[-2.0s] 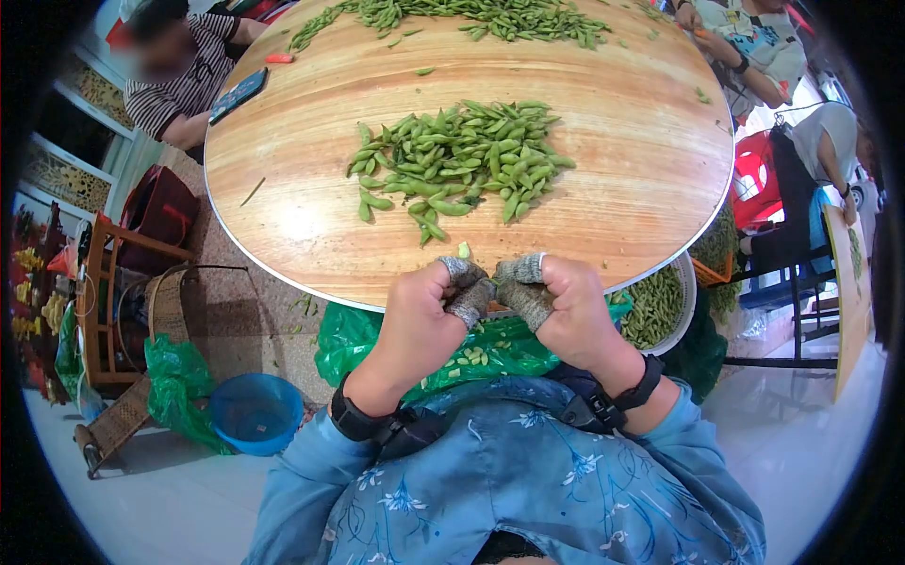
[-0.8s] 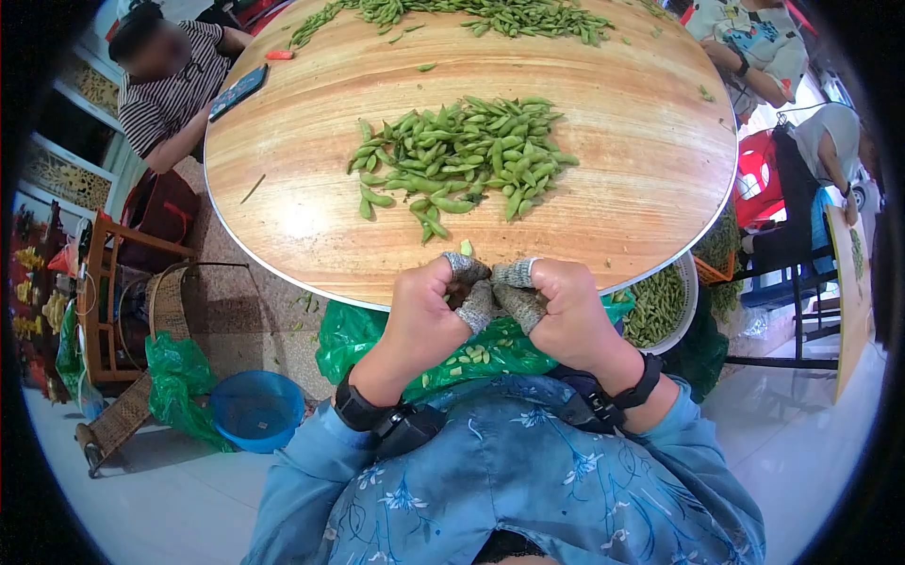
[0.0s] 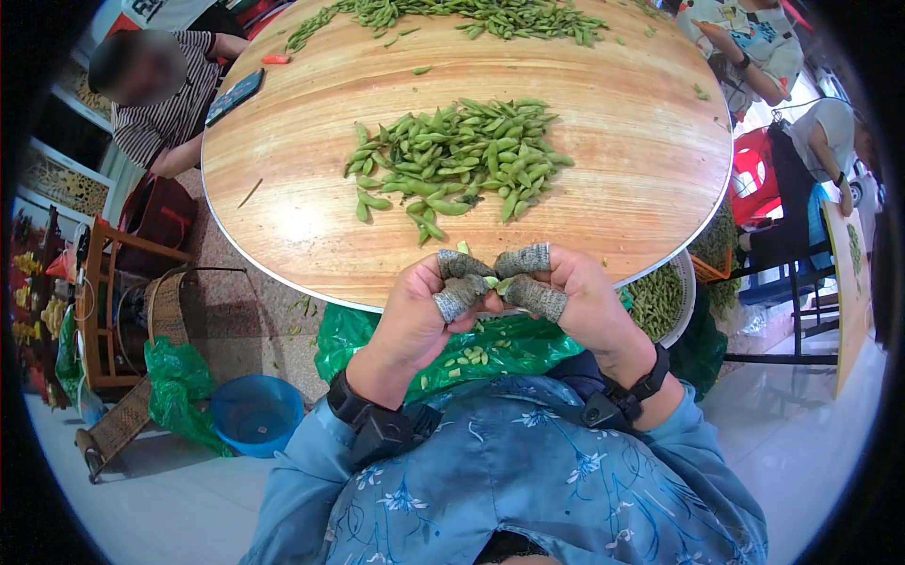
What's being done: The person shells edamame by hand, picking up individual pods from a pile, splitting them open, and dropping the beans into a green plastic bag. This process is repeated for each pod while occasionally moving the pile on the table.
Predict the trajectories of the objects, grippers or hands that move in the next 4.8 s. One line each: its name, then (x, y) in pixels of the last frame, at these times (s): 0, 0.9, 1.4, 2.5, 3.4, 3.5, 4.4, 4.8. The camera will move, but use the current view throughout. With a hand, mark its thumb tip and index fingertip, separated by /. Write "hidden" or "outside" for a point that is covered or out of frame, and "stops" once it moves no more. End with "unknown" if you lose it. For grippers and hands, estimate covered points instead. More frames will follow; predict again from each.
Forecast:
small pale green edamame piece: (462, 247) (462, 247) (462, 247) (462, 247) (470, 308) hidden hidden hidden
green edamame pod: (450, 208) (450, 208) (450, 208) (450, 208) (450, 208) (450, 208) (471, 234) (483, 250)
left hand: (475, 283)/(479, 271) (483, 290)/(482, 274) (492, 293)/(490, 273) (489, 343)/(485, 321) (463, 349)/(471, 340) (466, 357)/(474, 349) (440, 207)/(443, 195) (475, 252)/(474, 204)
right hand: (513, 288)/(497, 268) (510, 287)/(501, 276) (507, 286)/(507, 280) (708, 280)/(714, 242) (604, 347)/(603, 335) (595, 354)/(590, 337) (549, 282)/(539, 263) (530, 269)/(512, 250)

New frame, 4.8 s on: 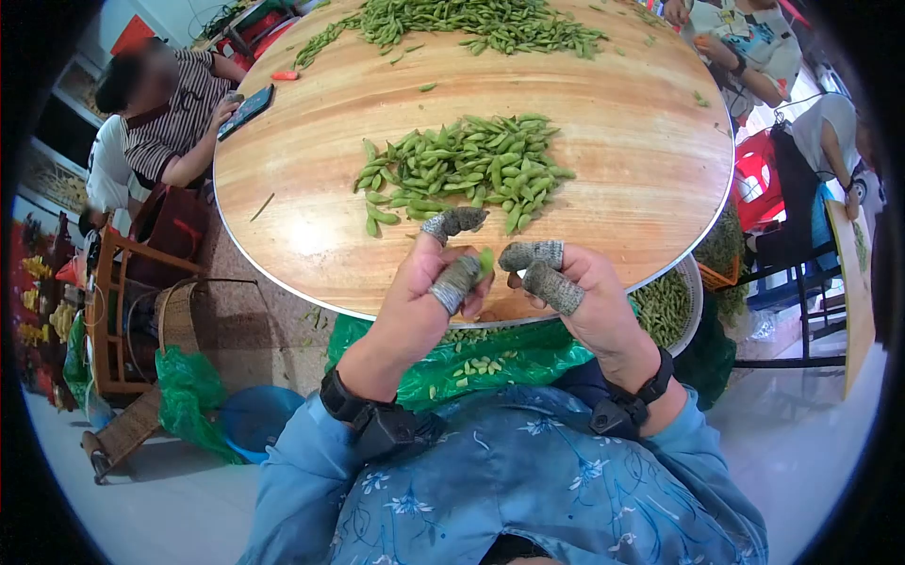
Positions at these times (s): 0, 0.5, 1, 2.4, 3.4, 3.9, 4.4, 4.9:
green edamame pod: (485, 263) (504, 299) (504, 294) (508, 276) (509, 282) (510, 287) (537, 341) hidden
green edamame pod: hidden (436, 243) (436, 243) (436, 243) (436, 243) (436, 243) (436, 243) (462, 264)
left hand: (477, 264)/(477, 219) (491, 313)/(494, 272) (488, 308)/(494, 304) (494, 303)/(500, 298) (487, 303)/(491, 289) (487, 290)/(496, 301) (487, 351)/(496, 334) (432, 243)/(425, 229)
right hand: (530, 280)/(513, 262) (518, 285)/(510, 274) (531, 296)/(516, 285) (530, 297)/(519, 296) (519, 292)/(510, 293) (518, 303)/(516, 296) (555, 341)/(548, 332) (632, 320)/(627, 304)

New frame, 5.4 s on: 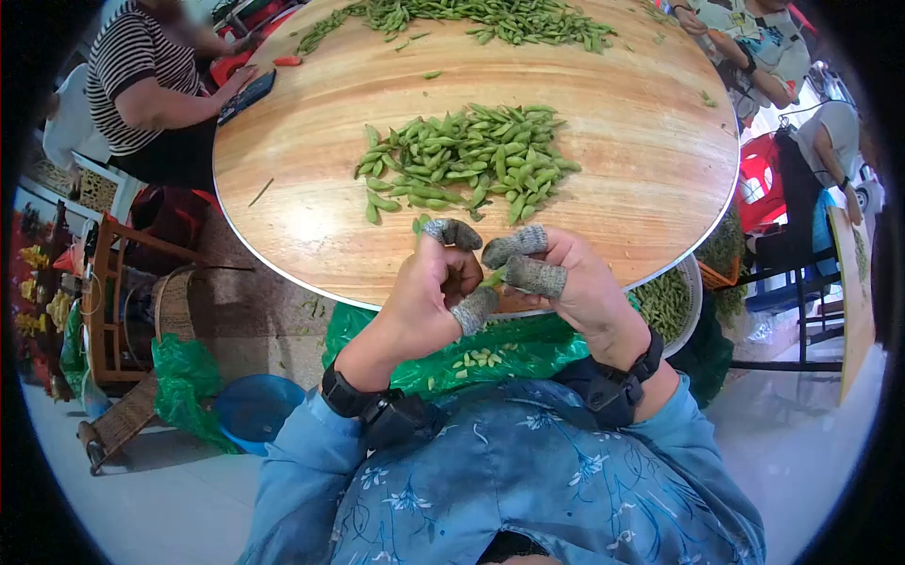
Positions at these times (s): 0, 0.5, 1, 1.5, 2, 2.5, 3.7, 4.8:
green edamame pod: (493, 278) (501, 272) (513, 278) (510, 273) (513, 276) (510, 270) (532, 320) hidden
left hand: (490, 296)/(472, 243) (496, 303)/(488, 289) (499, 318)/(490, 293) (480, 324)/(491, 290) (484, 319)/(484, 308) (497, 313)/(496, 288) (486, 333)/(494, 319) (372, 209)/(366, 202)
right hand: (516, 268)/(496, 254) (536, 273)/(522, 256) (528, 299)/(518, 295) (528, 298)/(517, 296) (523, 300)/(517, 300) (520, 293)/(517, 289) (549, 322)/(545, 311) (604, 341)/(601, 330)

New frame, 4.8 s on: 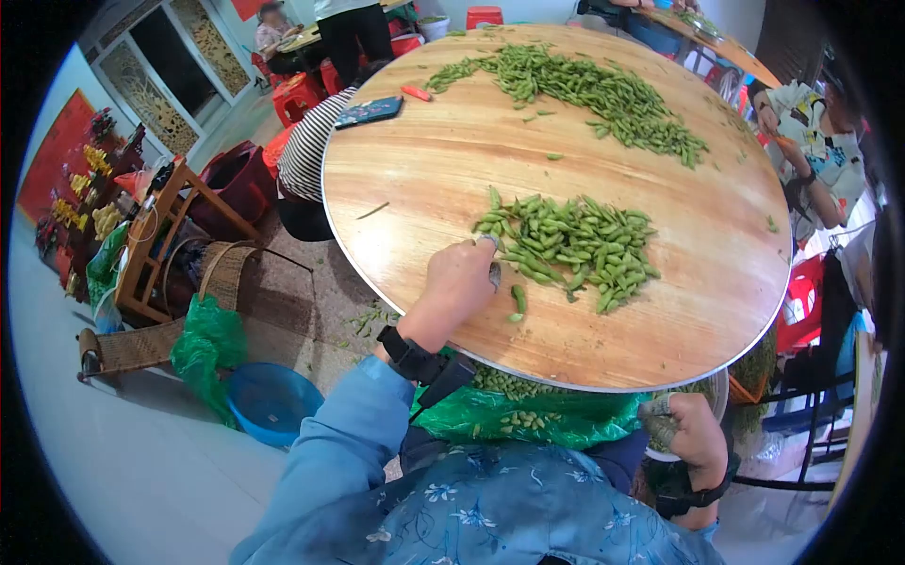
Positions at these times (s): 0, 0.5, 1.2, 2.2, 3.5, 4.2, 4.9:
green edamame pod: hidden (547, 310) (580, 356) (582, 366) (581, 356) (595, 347) (585, 349)
left hand: (489, 266)/(484, 257) (532, 325)/(538, 303) (574, 370)/(570, 356) (573, 378)/(572, 375) (571, 374)/(577, 346) (560, 375)/(575, 356) (568, 378)/(571, 366)
right hand: (649, 422)/(648, 413) (594, 347)/(582, 327) (598, 356)/(588, 356) (599, 370)/(592, 364) (600, 369)/(600, 362) (603, 364)/(598, 365) (590, 368)/(588, 367)

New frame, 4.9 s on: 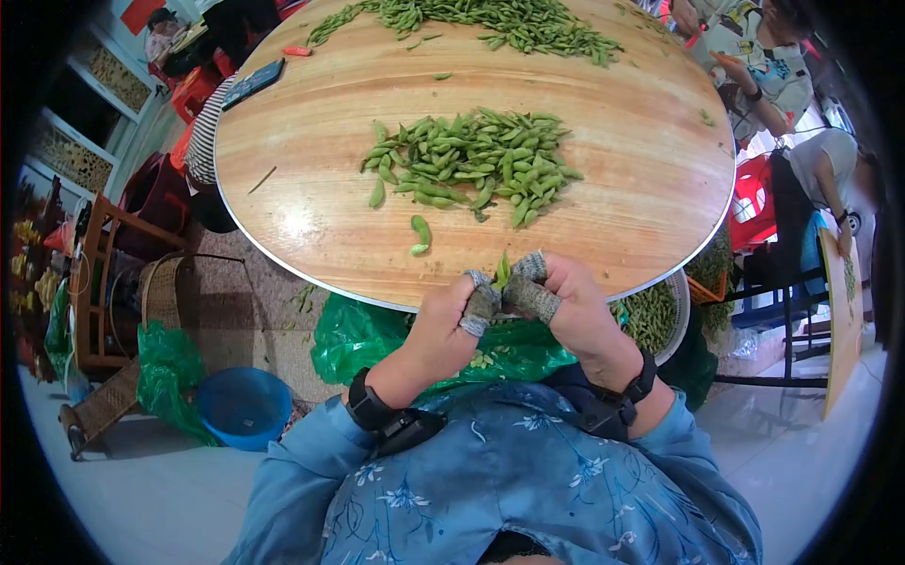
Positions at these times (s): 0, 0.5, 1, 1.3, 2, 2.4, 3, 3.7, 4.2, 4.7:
green edamame pod: (502, 271) (496, 275) (489, 273) (476, 284) hidden hidden hidden hidden hidden hidden
small pale green edamame piece: (419, 249) (419, 249) (419, 249) (419, 249) (437, 286) (448, 309) (428, 323) (428, 323) (428, 323) hidden
left hand: (490, 308)/(491, 294) (479, 277)/(485, 278) (480, 285)/(483, 294) (474, 290)/(487, 288) (421, 267)/(416, 255) (440, 338)/(452, 325) (316, 522)/(271, 515) unknown
right hand: (511, 292)/(508, 292) (506, 295)/(503, 286) (503, 297)/(501, 292) (498, 303)/(499, 296) (687, 312)/(683, 297) (673, 442)/(669, 421) outside outside (545, 356)/(524, 330) (477, 341)/(468, 330)

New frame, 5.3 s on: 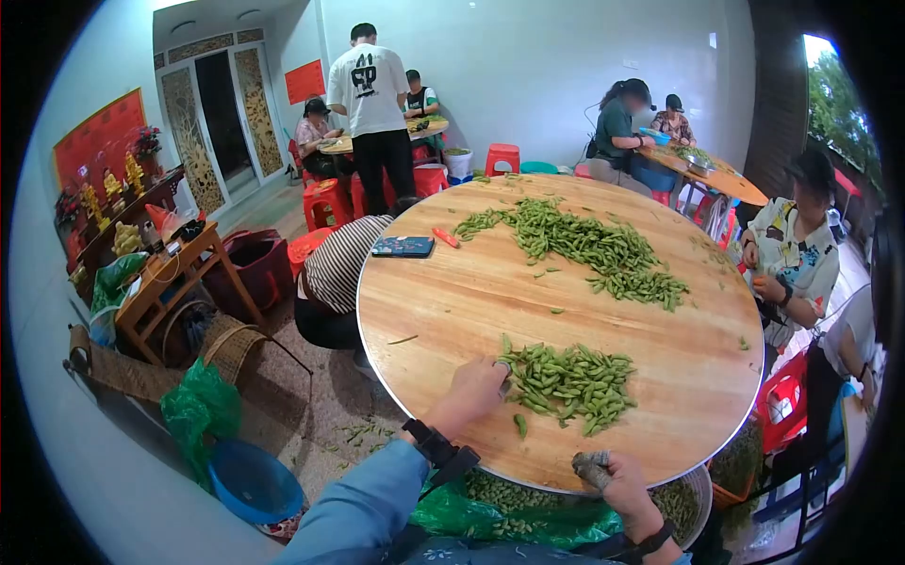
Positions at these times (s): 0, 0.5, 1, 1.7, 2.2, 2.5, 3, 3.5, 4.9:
left hand: (508, 383)/(500, 376) (555, 461)/(553, 448) (547, 468)/(549, 455) (549, 471)/(561, 456) (551, 474)/(559, 461) (557, 461)/(555, 459) (562, 475)/(562, 463) (556, 475)/(563, 467) (531, 412)/(535, 408)
right hand: (582, 472)/(579, 460) (572, 449)/(566, 445) (573, 455)/(569, 449) (582, 463)/(574, 461) (576, 465)/(571, 461) (575, 464)/(571, 460) (575, 472)/(575, 465) (571, 477)/(570, 472) (655, 474)/(650, 467)

